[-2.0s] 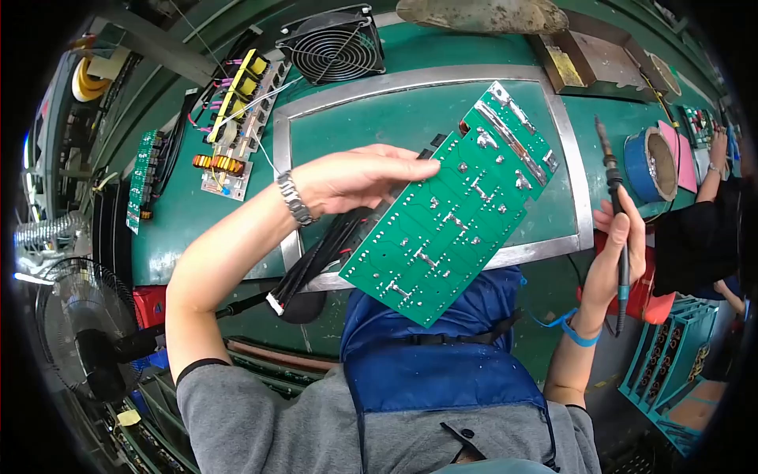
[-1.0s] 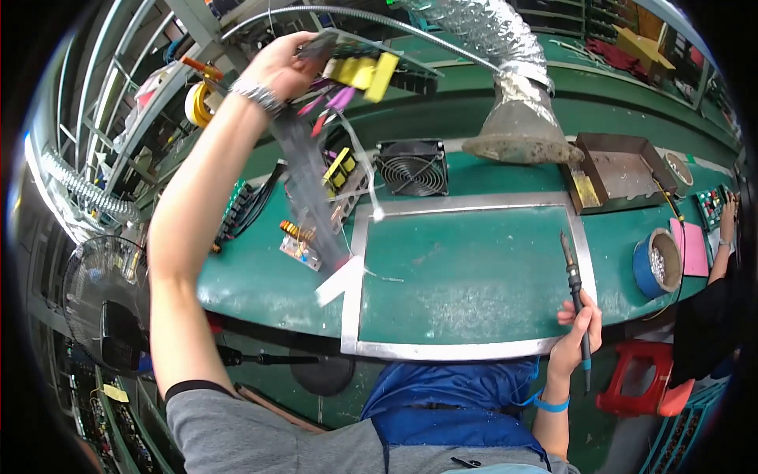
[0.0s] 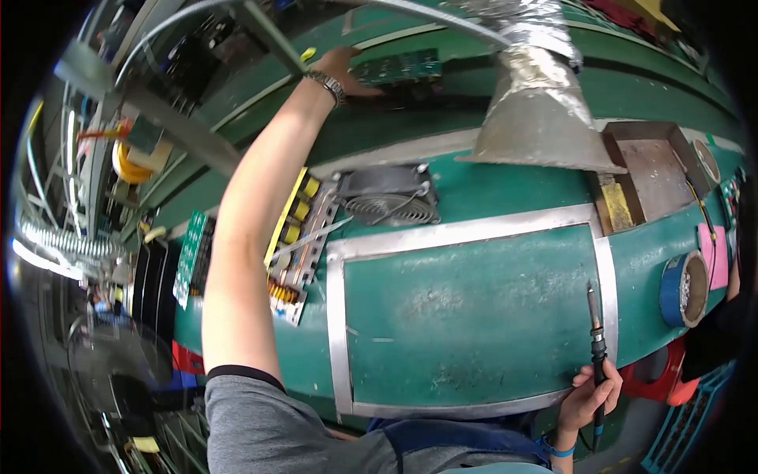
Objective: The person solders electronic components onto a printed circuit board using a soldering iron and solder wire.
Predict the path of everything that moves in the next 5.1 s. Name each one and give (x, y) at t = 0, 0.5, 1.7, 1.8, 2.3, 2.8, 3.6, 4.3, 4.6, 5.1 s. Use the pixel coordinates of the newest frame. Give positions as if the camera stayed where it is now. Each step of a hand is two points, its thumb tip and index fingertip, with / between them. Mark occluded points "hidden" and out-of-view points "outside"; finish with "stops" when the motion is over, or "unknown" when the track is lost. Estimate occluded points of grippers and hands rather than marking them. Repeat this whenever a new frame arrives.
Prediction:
green circuit board with black cables: (397, 70) (382, 116) (382, 116) (382, 116) hidden hidden hidden hidden hidden hidden
green circuit board with black cables: (300, 242) (300, 242) (457, 383) (480, 359) (472, 360) stops
soldering iron: (598, 350) (610, 340) (610, 341) (612, 335) (606, 342) (610, 356) (609, 360) (604, 356) (532, 324) (510, 320)
solder wire: (308, 239) (308, 239) (289, 292) (304, 241) (283, 251) (283, 251) (314, 293) (325, 284) (322, 292) (330, 296)
left hand: (382, 48)/(360, 61) (221, 277)/(208, 266) (412, 312)/(435, 307) (446, 286)/(457, 294) (372, 309)/(363, 277) (326, 281)/(319, 272) (383, 309)/(390, 300) (392, 304)/(402, 289) (391, 310)/(393, 299) (394, 309)/(398, 299)
right hand: (611, 385)/(605, 360) (624, 366)/(620, 340) (622, 362)/(617, 336) (624, 363)/(620, 337) (625, 368)/(619, 341) (615, 391)/(629, 358) (634, 393)/(628, 364) (642, 388)/(630, 359) (563, 315)/(554, 312) (537, 310)/(532, 309)

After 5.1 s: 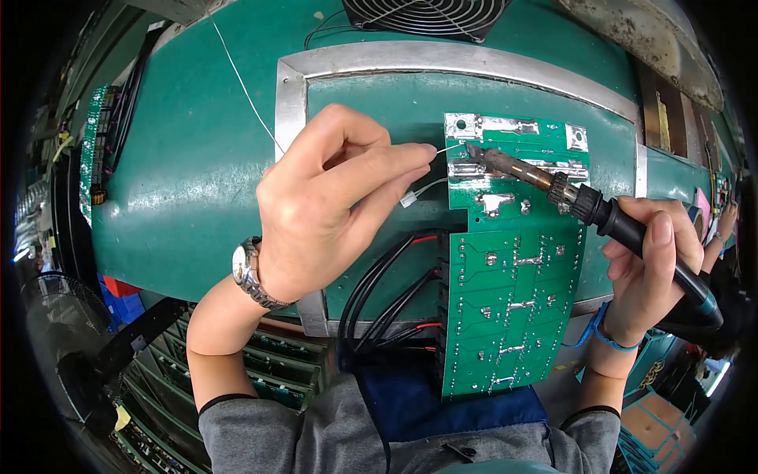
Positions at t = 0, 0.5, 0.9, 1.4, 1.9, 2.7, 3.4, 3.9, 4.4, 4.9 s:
soldering iron: (602, 213) (590, 220) (588, 221) (628, 224) (620, 195) (600, 170) (670, 264) (690, 300) (690, 298) (643, 295)
solder wire: (280, 147) (286, 151) (288, 152) (269, 152) (277, 160) (286, 161) (260, 123) (299, 182) (435, 129) (458, 180)
left hand: (399, 168)/(418, 149) (399, 169)/(428, 149) (397, 168)/(429, 148) (393, 169)/(415, 151) (393, 180)/(422, 164) (390, 183)/(426, 161) (385, 155)/(409, 135) (429, 223)/(436, 204) (523, 214)/(545, 188) (525, 238)/(549, 233)
right hand: (660, 214)/(625, 205) (649, 231)/(621, 219) (647, 238)/(620, 220) (705, 246)/(661, 224) (695, 199)/(658, 182) (659, 147)/(628, 149) (713, 298)/(696, 266) (692, 327)/(694, 312) (692, 320)/(693, 308) (669, 318)/(660, 291)

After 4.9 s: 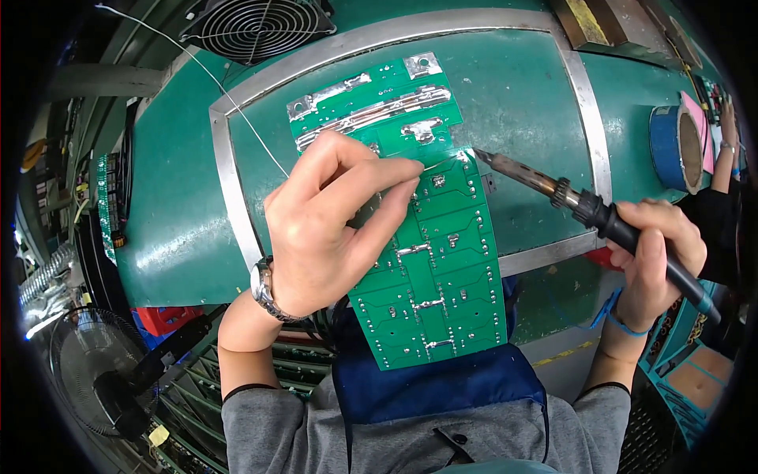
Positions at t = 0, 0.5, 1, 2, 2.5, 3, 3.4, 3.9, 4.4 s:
soldering iron: (598, 214) (590, 197) (594, 231) (595, 254) (589, 262) (590, 284) (595, 304) (587, 311) (586, 336)
solder wire: (268, 152) (273, 152) (279, 159) (289, 171) (293, 178) (283, 188) (282, 248) (299, 227) (302, 239)
left hand: (398, 182)/(410, 168) (403, 187)/(418, 169) (416, 213)/(436, 196) (424, 235)/(447, 217) (427, 239)/(452, 223) (433, 258)/(459, 248) (440, 343)/(467, 338) (437, 286)/(463, 274) (445, 305)/(472, 299)
right hand: (647, 237)/(628, 205) (632, 194)/(607, 184) (639, 234)/(616, 215) (638, 260)/(617, 240) (625, 265)/(607, 246) (621, 295)/(608, 272) (629, 314)/(616, 288) (613, 322)/(605, 300) (611, 346)/(605, 323)

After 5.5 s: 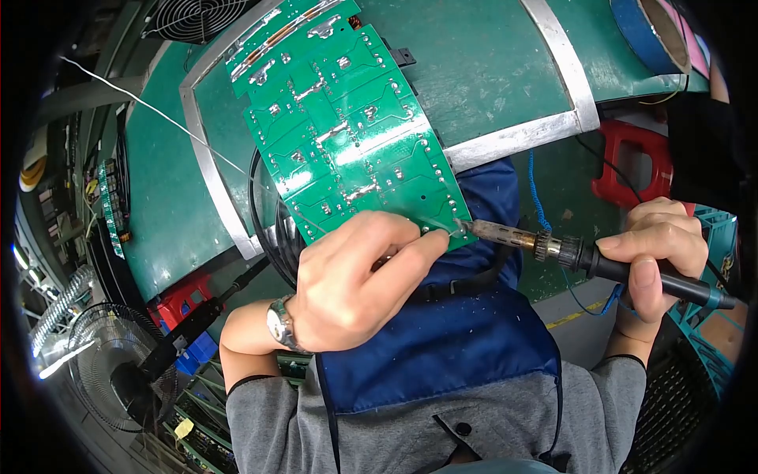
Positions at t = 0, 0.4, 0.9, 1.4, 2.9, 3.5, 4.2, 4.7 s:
soldering iron: (595, 261) (605, 257) (530, 116) (502, 99) (555, 175) (561, 221) (557, 262) (565, 291)
solder wire: (249, 175) (244, 164) (199, 82) (203, 92) (217, 113) (224, 128) (231, 145) (221, 185)
left hand: (413, 259)/(435, 238) (388, 227)/(415, 203) (327, 81)/(326, 59) (330, 74)/(334, 51) (361, 143)/(370, 114) (376, 172)/(390, 146) (392, 209)/(413, 187) (393, 259)/(421, 241)
right hand: (631, 268)/(611, 239) (646, 271)/(625, 235) (561, 144)/(564, 104) (538, 116)/(537, 87) (601, 206)/(588, 174) (596, 256)/(590, 214) (589, 298)/(587, 255) (595, 327)/(593, 285)

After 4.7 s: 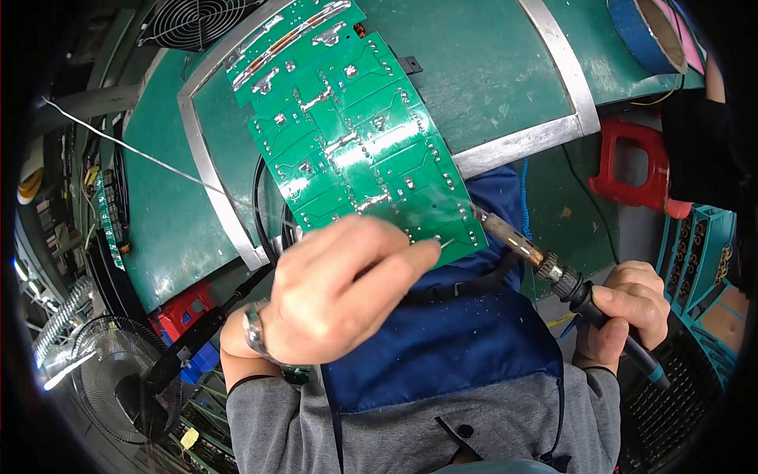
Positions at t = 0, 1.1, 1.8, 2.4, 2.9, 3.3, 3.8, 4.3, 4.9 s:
soldering iron: (577, 294) (561, 318) (696, 132) (692, 92) (390, 136) (332, 125) (350, 161) (386, 190) (416, 234)
solder wire: (231, 198) (263, 189) (289, 74) (175, 149) (180, 181) (197, 173) (202, 177) (212, 174) (225, 168)
left hand: (409, 268)/(438, 250) (435, 263)/(457, 249) (490, 152)/(507, 125) (272, 145)/(268, 122) (270, 155)/(256, 140) (279, 135)/(266, 116) (295, 158)/(285, 135) (316, 165)/(304, 146) (335, 183)/(328, 160)
right hand: (606, 327)/(602, 287) (587, 352)/(586, 319) (714, 158)/(714, 138) (719, 130)/(714, 106) (408, 183)/(455, 105) (343, 146)/(353, 93) (359, 193)/(377, 134) (394, 229)/(426, 164) (430, 291)/(454, 223)

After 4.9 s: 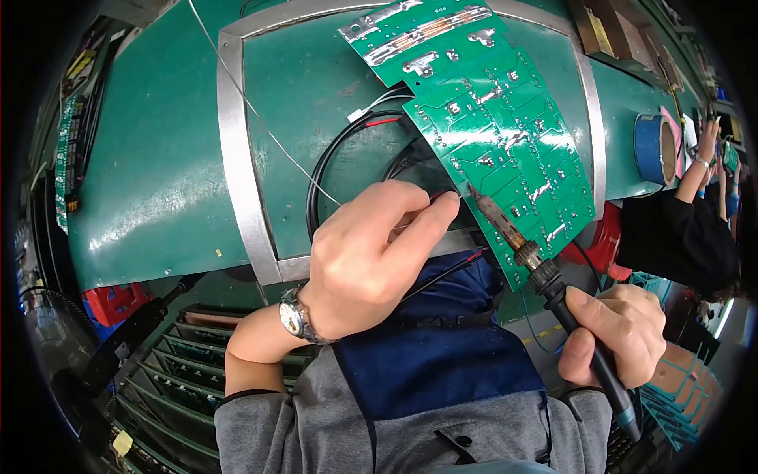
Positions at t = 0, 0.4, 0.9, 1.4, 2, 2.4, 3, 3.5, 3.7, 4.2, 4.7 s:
soldering iron: (557, 294) (561, 314) (569, 329) (573, 343) (572, 353) (590, 341) (546, 199) (561, 226) (552, 224) (568, 251) (572, 262)
solder wire: (287, 154) (302, 166) (332, 165) (327, 195) (358, 194) (346, 175) (244, 130) (253, 131) (257, 128) (273, 132) (278, 140)
left hand: (426, 219)/(449, 201) (440, 239)/(460, 226) (453, 256)/(480, 245) (455, 287)/(476, 277) (473, 292)/(495, 285) (447, 269)/(471, 254) (383, 155)/(385, 138) (402, 181)/(404, 158) (408, 176)/(413, 157) (421, 199)/(431, 179) (427, 208)/(440, 187)
right hand: (573, 331)/(585, 291) (577, 346)/(586, 313) (577, 362)/(588, 330) (584, 373)/(593, 345) (574, 387)/(587, 359) (592, 392)/(611, 342) (572, 225)/(571, 194) (591, 256)/(588, 220) (585, 267)/(580, 228) (591, 284)/(589, 250) (596, 290)/(595, 259)

